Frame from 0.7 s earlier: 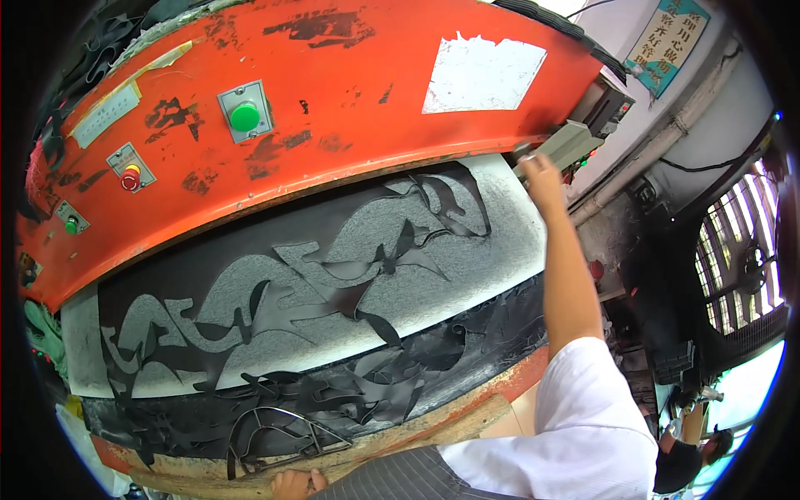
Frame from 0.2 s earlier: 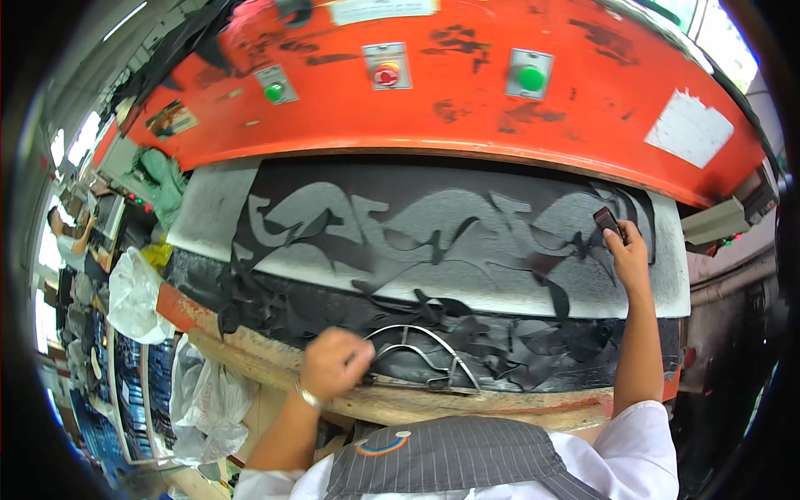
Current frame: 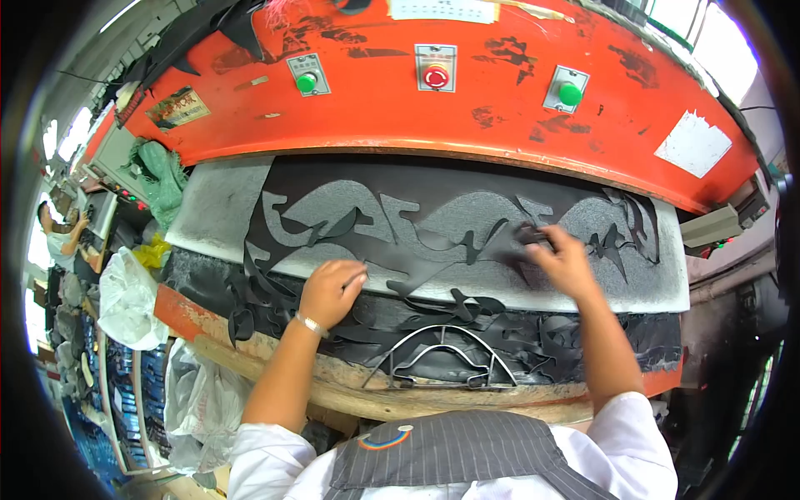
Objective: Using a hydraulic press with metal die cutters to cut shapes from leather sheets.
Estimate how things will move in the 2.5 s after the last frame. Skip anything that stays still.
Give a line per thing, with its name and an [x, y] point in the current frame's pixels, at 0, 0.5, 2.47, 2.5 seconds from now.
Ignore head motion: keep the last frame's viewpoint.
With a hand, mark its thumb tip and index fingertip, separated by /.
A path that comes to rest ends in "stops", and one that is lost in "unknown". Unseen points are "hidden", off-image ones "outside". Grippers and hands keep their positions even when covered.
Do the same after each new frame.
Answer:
small metal die cutter: [532, 236] [417, 252] [409, 237] [411, 237]
sliding press table with white cutting board: [419, 300] [419, 300] [364, 281] [366, 277]
left hand: [361, 282]/[361, 271] [381, 259]/[382, 241] [329, 364]/[322, 362] [331, 367]/[323, 365]
right hand: [529, 249]/[536, 232] [423, 273]/[427, 239] [427, 246]/[439, 229] [423, 247]/[435, 227]

